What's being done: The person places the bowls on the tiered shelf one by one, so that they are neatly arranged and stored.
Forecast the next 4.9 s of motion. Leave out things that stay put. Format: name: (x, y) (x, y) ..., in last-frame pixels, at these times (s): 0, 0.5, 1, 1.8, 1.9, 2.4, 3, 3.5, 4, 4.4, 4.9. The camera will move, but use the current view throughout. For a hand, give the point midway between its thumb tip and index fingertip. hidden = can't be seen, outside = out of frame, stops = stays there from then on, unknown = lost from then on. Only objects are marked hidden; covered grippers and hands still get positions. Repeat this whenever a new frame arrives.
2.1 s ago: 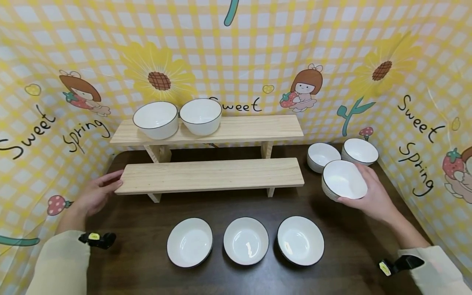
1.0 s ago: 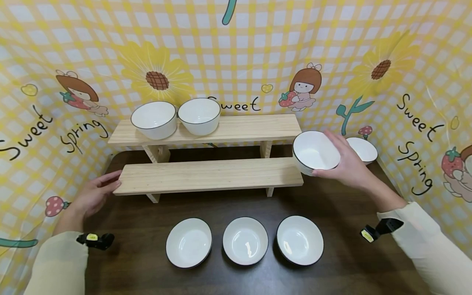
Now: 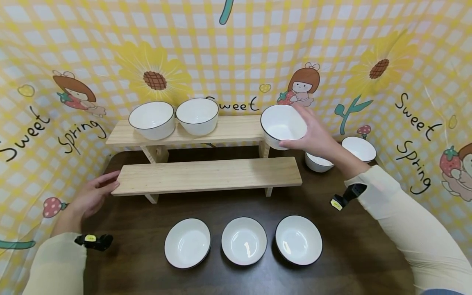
white bowl with black rim: (283, 126) (263, 122) (246, 118) (239, 115) stops
right hand: (276, 124) (258, 120) (241, 116) (234, 111) (234, 111) (234, 111) (232, 110) (232, 110) (237, 113) (249, 121) (265, 138)

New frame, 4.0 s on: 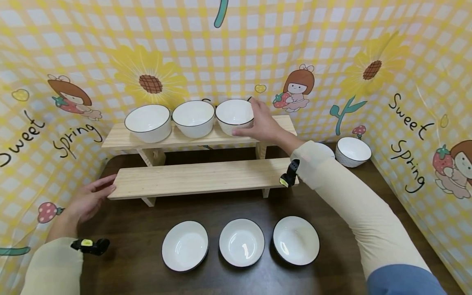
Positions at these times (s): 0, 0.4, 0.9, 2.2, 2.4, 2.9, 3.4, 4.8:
right hand: (233, 115) (245, 123) (261, 140) (302, 215) (301, 226) (293, 238) (291, 241) (288, 238)

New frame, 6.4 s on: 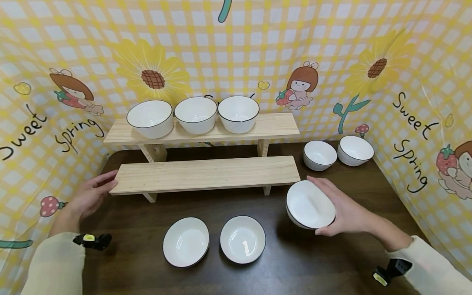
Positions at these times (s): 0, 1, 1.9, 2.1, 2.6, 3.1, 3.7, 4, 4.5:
white bowl with black rim: (310, 205) (309, 157) (295, 125) (291, 122) (284, 116) (280, 115) stops
right hand: (301, 203) (301, 155) (287, 122) (283, 118) (276, 113) (274, 109) stops

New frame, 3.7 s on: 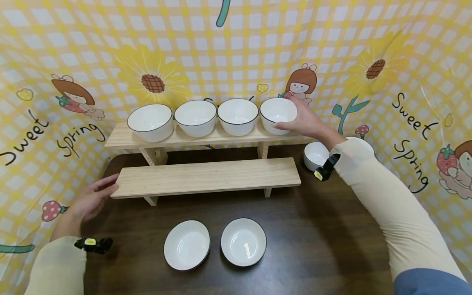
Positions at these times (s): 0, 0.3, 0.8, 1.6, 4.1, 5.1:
right hand: (271, 113) (272, 112) (271, 112) (285, 113) (266, 218) (239, 234)

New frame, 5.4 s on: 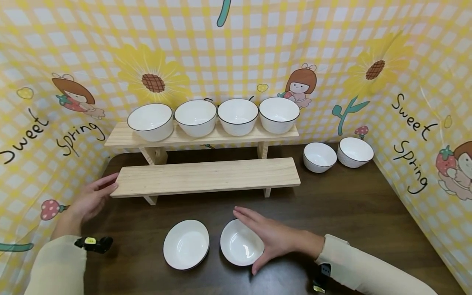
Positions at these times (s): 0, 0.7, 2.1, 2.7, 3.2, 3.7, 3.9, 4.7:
white bowl with black rim: (242, 242) (242, 242) (231, 210) (206, 195) (185, 186) (167, 179) (163, 177) (154, 172)
right hand: (234, 241) (234, 241) (224, 209) (201, 195) (181, 184) (165, 176) (161, 174) (151, 170)

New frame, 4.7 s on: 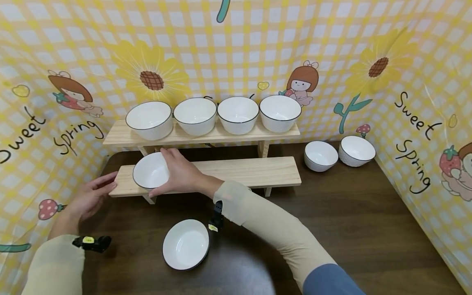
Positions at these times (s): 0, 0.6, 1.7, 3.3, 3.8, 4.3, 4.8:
right hand: (150, 169) (147, 170) (143, 168) (156, 179) (173, 202) (186, 228) (181, 243)

